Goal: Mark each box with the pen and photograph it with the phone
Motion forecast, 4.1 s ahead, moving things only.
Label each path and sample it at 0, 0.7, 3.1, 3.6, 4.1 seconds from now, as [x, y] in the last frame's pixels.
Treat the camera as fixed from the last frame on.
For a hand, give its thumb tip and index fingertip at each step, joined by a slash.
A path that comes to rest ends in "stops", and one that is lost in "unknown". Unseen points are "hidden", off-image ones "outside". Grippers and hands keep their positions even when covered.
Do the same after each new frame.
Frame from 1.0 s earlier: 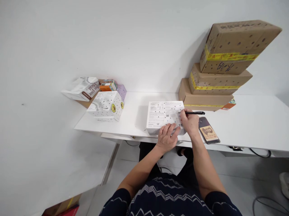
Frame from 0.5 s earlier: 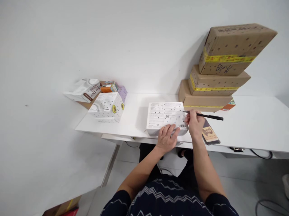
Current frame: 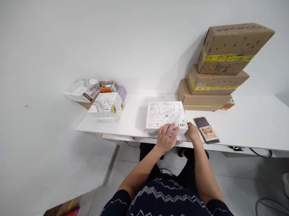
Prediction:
smartphone: [206, 130] [205, 129] [175, 125] stops
white patterned box: [166, 116] [166, 116] [134, 94] stops
right hand: [184, 128]/[185, 126] [199, 134]/[210, 128] [182, 121]/[167, 117] [182, 120]/[167, 117] [185, 120]/[169, 117]

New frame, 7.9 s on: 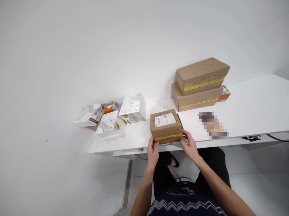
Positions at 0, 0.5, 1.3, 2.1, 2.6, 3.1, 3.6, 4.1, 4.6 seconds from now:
black pen: [180, 122] [180, 122] [180, 121] [200, 112] [176, 120] [174, 122] [189, 120] [185, 128] [185, 128]
small brown box with white label: [166, 126] [167, 127] [161, 132] [167, 126] [165, 126] [165, 125] [167, 126] stops
left hand: [157, 141]/[156, 135] [155, 142]/[155, 136] [144, 126]/[138, 123] [178, 138]/[175, 130] [178, 139]/[174, 130] stops
right hand: [181, 137]/[180, 130] [183, 140]/[180, 133] [182, 125]/[186, 124] [188, 114]/[190, 114] [168, 119]/[168, 121] [167, 123]/[167, 125] [182, 115]/[180, 112] [192, 124]/[189, 118] [204, 125]/[214, 120]

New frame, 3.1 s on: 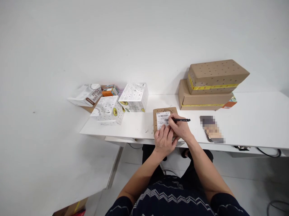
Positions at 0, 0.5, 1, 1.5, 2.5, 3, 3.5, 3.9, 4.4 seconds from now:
black pen: [179, 120] [193, 121] [187, 128] stops
smartphone: [212, 130] [212, 130] [212, 130] [210, 126] [163, 129] [165, 132] [176, 130] [227, 129] [224, 128]
small brown box with white label: [165, 121] [167, 122] [168, 123] [167, 123] [172, 120] [172, 121] [162, 121] [162, 118] [125, 122]
left hand: [177, 137]/[174, 128] [177, 137]/[174, 128] [177, 137]/[174, 129] [178, 137]/[174, 128] [171, 128]/[162, 119] [175, 129]/[170, 117] [169, 133]/[171, 126] [174, 130]/[166, 122] [135, 128]/[128, 124]
right hand: [170, 119]/[169, 121] [187, 114]/[185, 111] [191, 125]/[189, 118] [204, 129]/[214, 125] [171, 122]/[156, 120] [174, 124]/[158, 122] [185, 123]/[169, 120] [217, 130]/[226, 127] [215, 128]/[222, 127]

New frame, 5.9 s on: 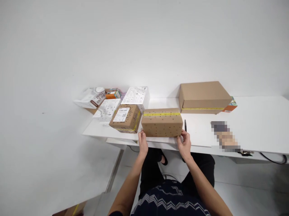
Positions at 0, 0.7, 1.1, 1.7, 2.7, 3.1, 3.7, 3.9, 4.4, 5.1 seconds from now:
black pen: [186, 127] [186, 127] [187, 125] [187, 124] [203, 121] [185, 118] [179, 115] stops
medium dotted brown box: [162, 122] [163, 123] [166, 123] [168, 124] [173, 127] [171, 125] stops
left hand: [143, 132]/[145, 131] [140, 124]/[144, 122] [150, 136]/[150, 130] [151, 132]/[152, 127] [167, 130]/[170, 127] [176, 126]/[177, 124] stops
right hand: [178, 136]/[180, 132] [184, 128]/[182, 124] [185, 136]/[183, 130] [186, 132]/[187, 132] [202, 115]/[204, 117] [181, 116]/[179, 114] [178, 115]/[177, 115] stops

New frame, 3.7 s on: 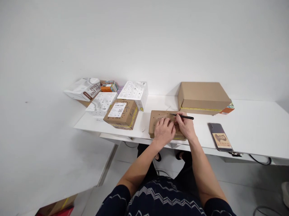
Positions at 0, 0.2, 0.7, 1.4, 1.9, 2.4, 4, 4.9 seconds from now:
black pen: [183, 116] [183, 116] [182, 116] [183, 116] [198, 119] hidden hidden hidden
smartphone: [220, 137] [220, 137] [220, 137] [220, 137] [220, 137] [219, 135] [169, 130] [171, 130]
left hand: [174, 126]/[174, 123] [173, 126]/[174, 123] [174, 126]/[173, 123] [174, 126]/[174, 123] [179, 133]/[174, 122] [179, 136]/[174, 122] [158, 125]/[165, 121] [159, 123]/[162, 124]
right hand: [177, 115]/[175, 115] [177, 115]/[175, 115] [177, 115]/[175, 115] [177, 114]/[176, 115] [195, 119]/[194, 113] [202, 130]/[211, 125] [178, 124]/[164, 122] [179, 124]/[168, 122]

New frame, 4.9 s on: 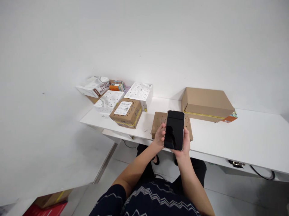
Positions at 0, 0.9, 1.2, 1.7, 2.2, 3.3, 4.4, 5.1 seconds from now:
smartphone: [174, 130] [184, 133] [223, 137] [214, 138] [219, 142] stops
medium dotted brown box: [172, 126] [166, 125] [164, 125] [161, 123] [165, 111] [130, 84] stops
large plain brown box with yellow tape: [207, 104] [207, 104] [207, 104] [207, 104] [207, 104] [202, 93] [171, 117] [170, 120]
right hand: [182, 127]/[171, 123] [193, 129]/[179, 125] [217, 141]/[224, 139] [210, 140]/[219, 136] [188, 135]/[189, 130] [225, 107]/[223, 102] [190, 139]/[199, 128] [186, 141]/[189, 134]

